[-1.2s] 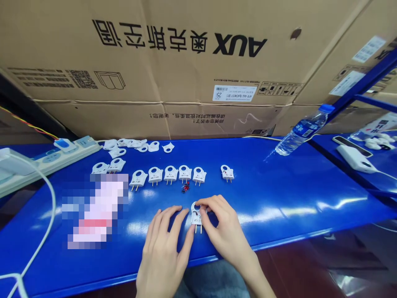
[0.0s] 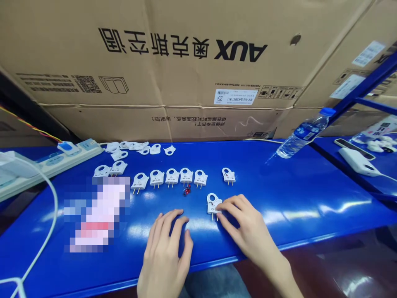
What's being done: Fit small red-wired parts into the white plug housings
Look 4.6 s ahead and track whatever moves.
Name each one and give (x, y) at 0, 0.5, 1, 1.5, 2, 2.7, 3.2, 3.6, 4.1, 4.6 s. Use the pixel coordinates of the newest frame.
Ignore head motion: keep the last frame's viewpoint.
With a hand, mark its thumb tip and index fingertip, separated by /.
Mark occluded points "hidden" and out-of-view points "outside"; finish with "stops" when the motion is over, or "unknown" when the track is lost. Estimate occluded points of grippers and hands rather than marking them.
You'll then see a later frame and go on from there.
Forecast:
white plug housing: (213, 204) (215, 184) (213, 174) stops
white plug housing: (200, 177) (200, 177) (200, 178) (201, 201) (193, 211) (189, 213) (189, 213) (189, 213) (193, 212) (195, 213)
small red-wired part: hidden hidden hidden hidden hidden (195, 197) (203, 200) (205, 199) (198, 206) hidden
right hand: (220, 212)/(215, 213) (223, 194)/(216, 191) (217, 193)/(206, 178) (210, 211)/(202, 208) (207, 203)/(190, 189) (207, 205)/(196, 194) (207, 202)/(203, 203) (209, 201)/(201, 194) (205, 207)/(193, 202) (201, 212)/(193, 212)

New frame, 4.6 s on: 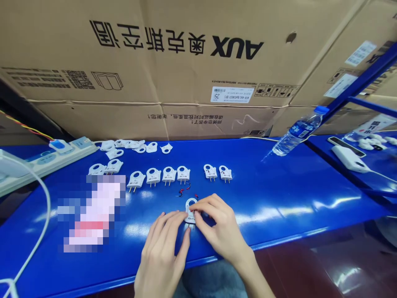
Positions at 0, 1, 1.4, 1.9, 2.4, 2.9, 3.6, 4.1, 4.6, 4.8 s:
white plug housing: (191, 210) (191, 212) (190, 212) (191, 213) (190, 214) (199, 178) (196, 173) stops
white plug housing: (183, 173) (183, 173) (183, 173) (183, 173) (183, 173) (183, 173) (183, 173) (183, 178) (183, 211) (183, 211)
left hand: (186, 229)/(188, 216) (188, 229)/(187, 216) (188, 230)/(186, 213) (187, 227)/(185, 211) (188, 230)/(183, 208) (185, 228)/(183, 210) (185, 227)/(184, 210) (183, 226)/(174, 205) (179, 227)/(180, 214) (182, 227)/(183, 217)
right hand: (197, 209)/(189, 209) (195, 212)/(190, 209) (195, 214)/(190, 213) (194, 214)/(189, 207) (196, 224)/(191, 220) (203, 185)/(199, 182) (194, 177)/(190, 172) (190, 185)/(187, 182) (197, 216)/(191, 205) (207, 203)/(195, 195)

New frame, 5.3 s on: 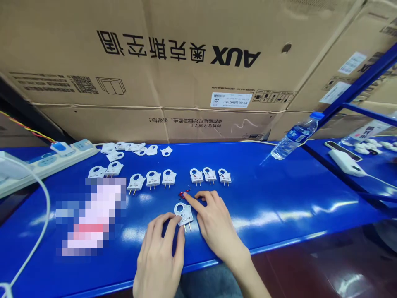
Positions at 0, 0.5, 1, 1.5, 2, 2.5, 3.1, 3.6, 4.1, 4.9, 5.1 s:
white plug housing: (184, 214) (184, 213) (188, 209) (189, 212) (188, 207) (189, 206) (189, 206) (188, 207) (190, 206) (191, 199) (196, 178)
small red-wired part: (184, 195) (192, 207) (198, 204) (184, 204) hidden hidden hidden hidden hidden hidden hidden
left hand: (181, 228)/(182, 219) (179, 228)/(181, 218) (181, 222)/(185, 216) (184, 221)/(186, 219) (185, 217)/(186, 214) (184, 217)/(186, 212) (185, 217)/(186, 213) (185, 216)/(182, 204) (184, 216)/(183, 210) (176, 214)/(179, 207) (183, 207)/(186, 194)
right hand: (203, 209)/(185, 193) (199, 208)/(193, 210) (205, 203)/(197, 207) (188, 205)/(181, 204) (187, 205)/(184, 206) (186, 205)/(183, 206) (186, 205)/(185, 207) (193, 201)/(185, 199) (190, 210)/(184, 195) (200, 205)/(194, 200) (203, 186)/(200, 181)

